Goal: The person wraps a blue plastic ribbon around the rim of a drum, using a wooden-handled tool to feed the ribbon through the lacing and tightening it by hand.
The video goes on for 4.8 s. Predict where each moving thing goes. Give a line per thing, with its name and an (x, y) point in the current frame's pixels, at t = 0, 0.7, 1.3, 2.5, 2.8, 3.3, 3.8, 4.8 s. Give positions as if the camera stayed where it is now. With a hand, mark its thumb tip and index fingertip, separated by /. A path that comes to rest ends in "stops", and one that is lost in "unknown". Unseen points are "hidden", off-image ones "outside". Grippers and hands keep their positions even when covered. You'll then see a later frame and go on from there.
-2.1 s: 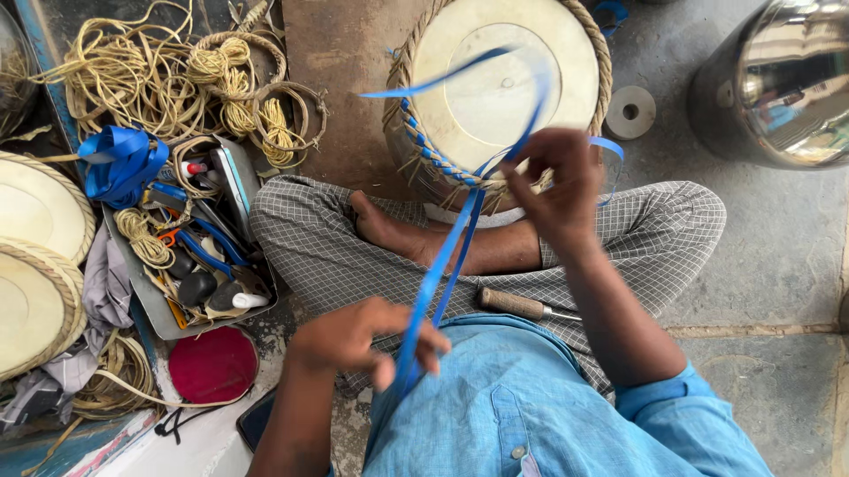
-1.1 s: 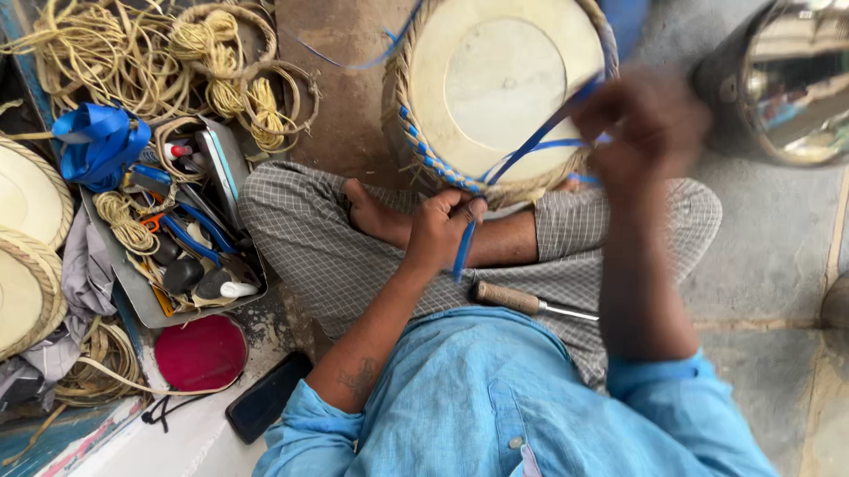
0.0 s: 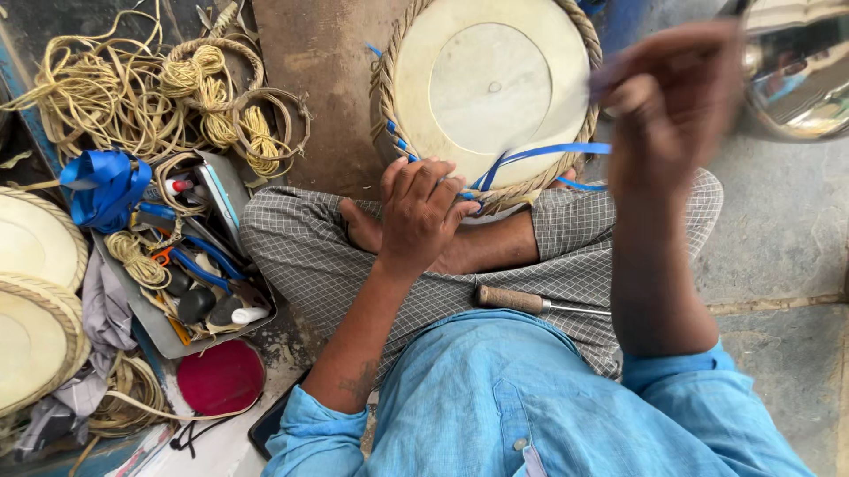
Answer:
blue plastic ribbon: (511, 159) (554, 143) (564, 135) (535, 165) (585, 157) (585, 157) (524, 167) (530, 165)
wooden-handled awl: (528, 302) (528, 302) (528, 302) (522, 325) (537, 330) (646, 308) (569, 285) (632, 245)
drum with braided rim: (488, 87) (513, 92) (504, 92) (511, 117) (553, 108) (553, 108) (506, 122) (500, 103)
left hand: (478, 206)/(463, 181) (479, 208)/(475, 192) (492, 211)/(482, 198) (483, 233)/(484, 214) (509, 225)/(481, 150) (519, 292)/(528, 248) (506, 223)/(488, 206) (512, 223)/(492, 202)
right hand: (629, 111)/(651, 72) (511, 180)/(518, 173) (499, 181)/(506, 179) (578, 352)/(561, 336) (600, 371)/(573, 367) (644, 321)/(603, 319) (573, 287)/(563, 282) (606, 247)/(597, 233)

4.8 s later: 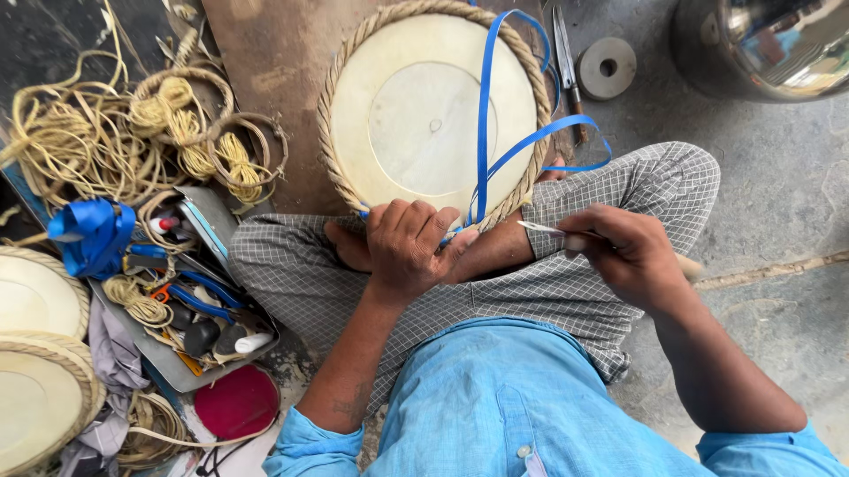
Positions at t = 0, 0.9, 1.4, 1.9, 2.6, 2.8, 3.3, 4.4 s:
blue plastic ribbon: (483, 172) (490, 173) (490, 164) (483, 166) (483, 164) (483, 164) (576, 161) (431, 252)
wooden-handled awl: (597, 241) (679, 185) (682, 195) (619, 285) (518, 281) (527, 289) (547, 321) (547, 321)
left hand: (474, 234)/(452, 215) (466, 240)/(456, 221) (462, 236)/(456, 228) (462, 236)/(450, 228) (463, 236)/(447, 214) (469, 178)/(469, 161) (528, 183)/(540, 175) (156, 199)/(241, 159)
right hand: (574, 244)/(561, 231) (536, 217)/(510, 209) (552, 215)/(503, 214) (529, 248)/(508, 235) (508, 300)/(512, 291) (503, 297)/(505, 303) (545, 266)/(552, 229) (565, 273)/(549, 248)

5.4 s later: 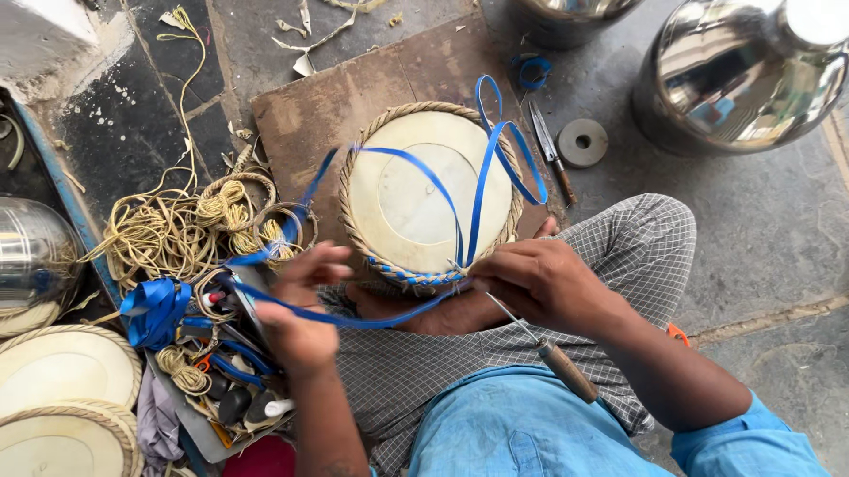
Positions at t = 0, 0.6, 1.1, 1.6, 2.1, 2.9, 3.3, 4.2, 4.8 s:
blue plastic ribbon: (358, 322) (368, 278) (382, 258) (383, 268) (385, 255) (390, 245) (394, 253) (418, 249) (502, 296)
wooden-handled awl: (547, 350) (530, 330) (534, 341) (547, 327) (532, 325) (533, 332) (611, 336) (497, 332) (497, 332)
left hand: (256, 306)/(323, 247) (438, 264)/(429, 269) (439, 255)/(430, 260) (434, 259)/(426, 272) (433, 249)/(426, 259) (446, 251)/(433, 263) (453, 262)/(439, 263) (455, 261)/(445, 263) (438, 244)/(432, 246)
right hand: (483, 291)/(476, 275) (486, 289)/(489, 282) (525, 367)/(493, 322) (545, 342)/(523, 301) (531, 340)/(509, 305) (529, 342)/(501, 314) (627, 358)/(587, 319) (468, 291)/(465, 291) (742, 386)/(730, 364)

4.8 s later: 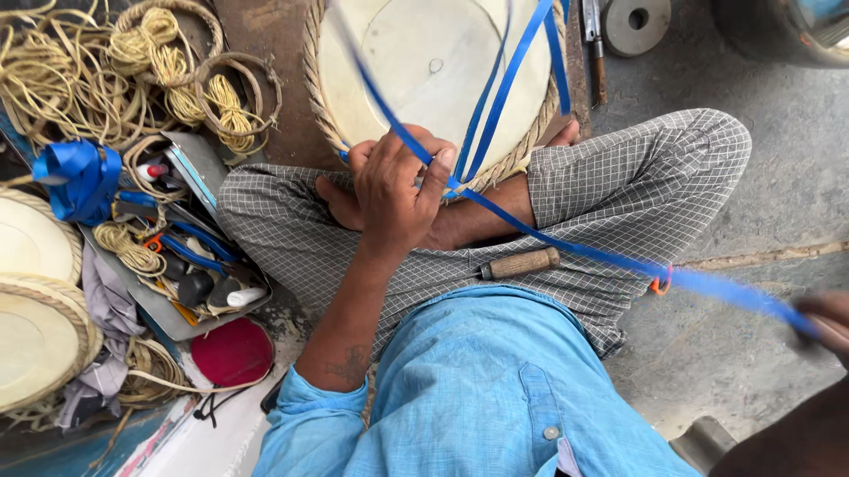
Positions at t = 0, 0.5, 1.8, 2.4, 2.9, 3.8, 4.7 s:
blue plastic ribbon: (511, 220) (455, 185) (486, 241) (476, 218) (458, 214) (472, 213) (480, 209)
left hand: (452, 151)/(442, 150) (456, 164)/(434, 165) (442, 178)/(420, 163) unknown
right hand: (729, 345)/(724, 320) (491, 220)/(497, 216) (635, 347)/(619, 328) (485, 245)/(482, 265) (467, 233)/(453, 234) (491, 238)/(482, 251) (490, 279)/(490, 256)

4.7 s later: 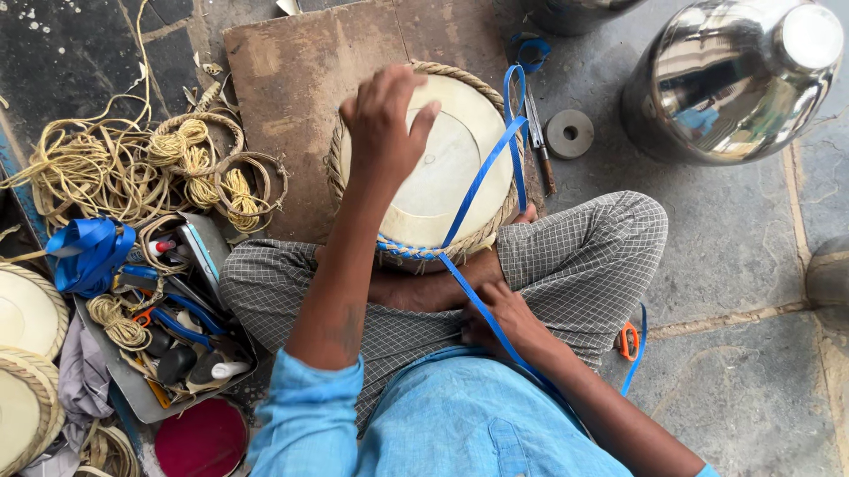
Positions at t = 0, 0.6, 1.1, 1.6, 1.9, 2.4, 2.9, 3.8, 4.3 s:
wooden-handled awl: hidden (510, 323) (516, 315) (566, 314) (620, 287) (559, 272) (576, 188) (487, 91) (593, 249)
left hand: (433, 110)/(418, 85) (466, 239)/(445, 230) (30, 191)/(172, 6) (362, 211)/(360, 205) (395, 223)/(390, 213) (433, 264)/(429, 239) (435, 251)/(433, 246) (444, 249)/(431, 242) (433, 245)/(431, 239)
right hand: (472, 338)/(470, 318) (510, 336)/(501, 315) (521, 324)/(519, 305) (579, 328)/(579, 325) (625, 298)/(619, 305) (587, 245)/(565, 231) (505, 228)/(461, 228) (467, 200)/(448, 227) (515, 260)/(474, 244)

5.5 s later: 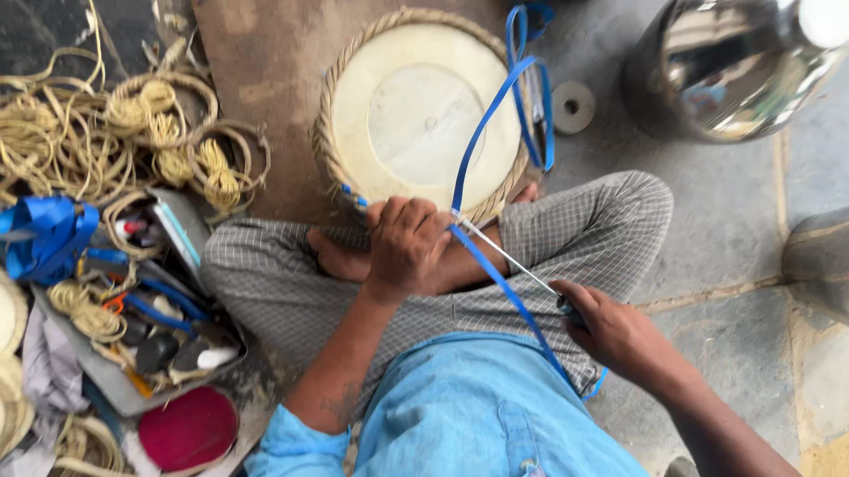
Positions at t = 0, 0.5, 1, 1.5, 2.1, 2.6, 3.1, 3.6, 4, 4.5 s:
blue plastic ribbon: (464, 236) (473, 233) (562, 242) (537, 228) (510, 249) (498, 236) (435, 209) (468, 242) (472, 201) (484, 249)
wooden-handled awl: (557, 298) (518, 306) (529, 321) stops
left hand: (449, 233)/(451, 218) (450, 219)/(446, 203) (531, 221)/(530, 217) (444, 169)/(441, 162) (363, 183)/(402, 183) (354, 171)/(408, 176) (391, 206)/(422, 217) (464, 247)/(460, 243) (478, 250)/(471, 242) (479, 253)/(472, 246)
right hand: (564, 327)/(550, 275) (508, 335)/(494, 306) (564, 305)/(555, 280) (640, 296)/(620, 292) (535, 262)/(532, 264) (536, 262)/(527, 263) (505, 258)/(493, 253) (494, 262)/(486, 266) (484, 265)/(476, 257) (478, 266)/(467, 262)

